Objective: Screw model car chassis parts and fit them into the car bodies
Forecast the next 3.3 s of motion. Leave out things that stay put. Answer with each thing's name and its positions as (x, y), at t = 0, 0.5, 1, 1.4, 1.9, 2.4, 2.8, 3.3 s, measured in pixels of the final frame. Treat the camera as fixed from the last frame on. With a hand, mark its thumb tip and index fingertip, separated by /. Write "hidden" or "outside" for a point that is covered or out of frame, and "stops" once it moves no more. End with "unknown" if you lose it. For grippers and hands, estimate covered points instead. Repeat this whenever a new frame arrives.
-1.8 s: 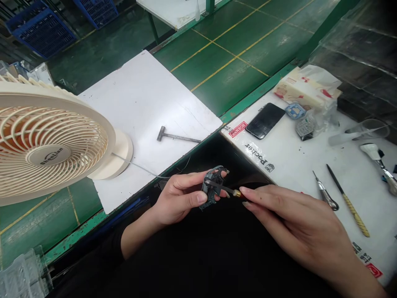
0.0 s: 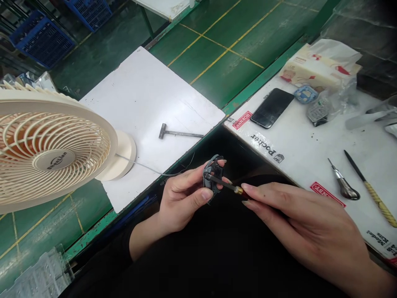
gray model car body shell: (213, 175) (218, 189) (216, 187) (215, 182) (215, 178) (217, 180) (215, 180) (201, 168)
red-handled flat tool with brass collar: (238, 190) (247, 198) (243, 199) (241, 196) (240, 194) (243, 194) (240, 195) (239, 182)
left hand: (210, 195)/(213, 164) (214, 207)/(224, 177) (213, 206)/(219, 176) (211, 201)/(216, 170) (213, 198)/(215, 166) (214, 200)/(218, 169) (213, 198)/(218, 167) (208, 189)/(197, 173)
right hand: (255, 200)/(240, 190) (270, 206)/(251, 195) (264, 208)/(245, 199) (261, 207)/(244, 193) (259, 206)/(245, 192) (261, 207)/(248, 196) (256, 205)/(243, 195) (258, 197)/(237, 176)

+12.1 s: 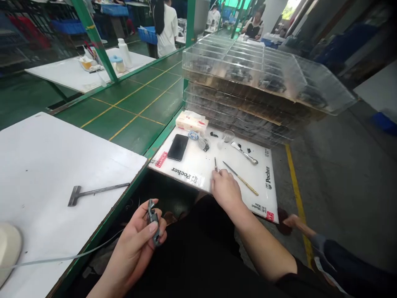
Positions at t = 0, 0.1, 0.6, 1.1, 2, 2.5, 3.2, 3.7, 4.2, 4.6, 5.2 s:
gray model car body shell: (153, 222) (157, 219) (162, 222) (163, 229) (160, 227) (166, 234) (161, 233) stops
red-handled flat tool with brass collar: (216, 167) (215, 169) (213, 177) stops
left hand: (161, 219)/(159, 200) (165, 214)/(163, 197) (162, 223)/(162, 204) (163, 229)/(163, 210) (157, 224)/(160, 208) (166, 234)/(166, 215) (163, 235)/(158, 216) (163, 235)/(159, 216) (162, 233)/(160, 214) (160, 230)/(161, 214) (164, 240)/(158, 230)
right hand: (213, 180)/(210, 174) (205, 183)/(202, 177) (161, 213)/(169, 218) (161, 218)/(175, 224) (165, 224)/(168, 231) (167, 232)/(171, 246) (172, 223)/(174, 232) (168, 238)/(175, 236) (170, 223)/(179, 234) (164, 236)/(173, 230) (169, 233)/(171, 235)

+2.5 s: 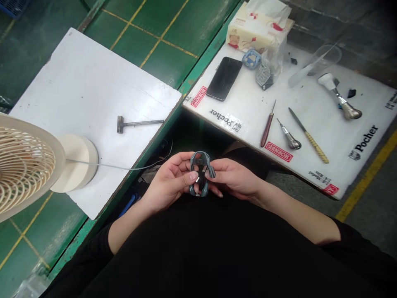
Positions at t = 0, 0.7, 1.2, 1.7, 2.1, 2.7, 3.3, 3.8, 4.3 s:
left hand: (200, 174)/(200, 157) (196, 174)/(192, 156) (197, 174)/(193, 156) (196, 172)/(193, 154) (195, 169)/(195, 155) (198, 178)/(191, 168) (198, 178)/(186, 174) (196, 169)/(194, 165) (198, 169)/(197, 164)
right hand: (202, 173)/(203, 185) (207, 166)/(207, 174) (202, 179)/(209, 178) (206, 166)/(212, 177) (198, 176)/(206, 172) (204, 174)/(205, 176) (202, 175)/(202, 177) (211, 154)/(212, 165) (211, 153)/(212, 165)

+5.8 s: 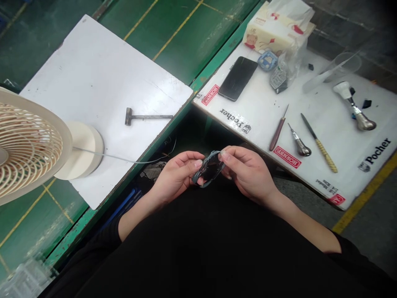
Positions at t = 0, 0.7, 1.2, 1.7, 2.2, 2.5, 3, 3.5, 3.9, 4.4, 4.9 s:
gray model car body shell: (208, 168) (209, 176) (210, 177) (206, 174) (207, 174) (209, 175) (215, 182) (214, 183) (223, 192) (227, 174) (227, 180)
left hand: (205, 161)/(204, 159) (216, 182)/(211, 166) (216, 181)/(210, 166) (211, 172)/(209, 160) (211, 172)/(211, 160) (212, 177)/(213, 160) (211, 181)/(221, 165) (212, 184)/(220, 168) (215, 194)/(223, 178) (221, 196)/(215, 169) (220, 198)/(215, 172)
right hand: (220, 153)/(220, 165) (211, 157)/(213, 170) (210, 157)/(215, 170) (208, 169)/(208, 161) (211, 170)/(210, 158) (217, 166)/(215, 166) (223, 178)/(221, 174) (227, 191)/(214, 156) (220, 223)/(206, 178) (216, 197)/(213, 160) (219, 210)/(210, 164)

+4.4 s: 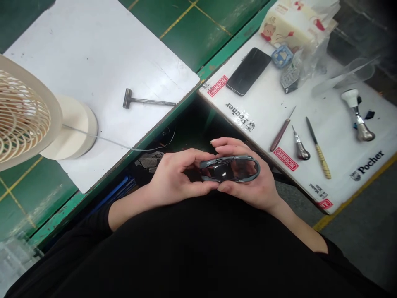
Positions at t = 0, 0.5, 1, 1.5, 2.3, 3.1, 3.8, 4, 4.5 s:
gray model car body shell: (229, 169) (229, 174) (231, 177) (235, 178) (238, 182) (222, 168) (210, 166) (210, 166) (207, 161)
left hand: (219, 191)/(216, 162) (219, 192)/(216, 165) (224, 194)/(228, 162) (230, 199)/(234, 161) (230, 204)/(234, 166) (218, 179)/(224, 156) (215, 182)/(213, 162) (216, 180)/(213, 162) (213, 164)/(211, 153)
right hand: (215, 190)/(217, 153) (218, 204)/(213, 157) (217, 205)/(218, 164) (220, 213)/(218, 163) (212, 208)/(217, 173) (233, 161)/(218, 142) (217, 156)/(221, 168) (219, 152)/(221, 169) (216, 161)/(215, 150)

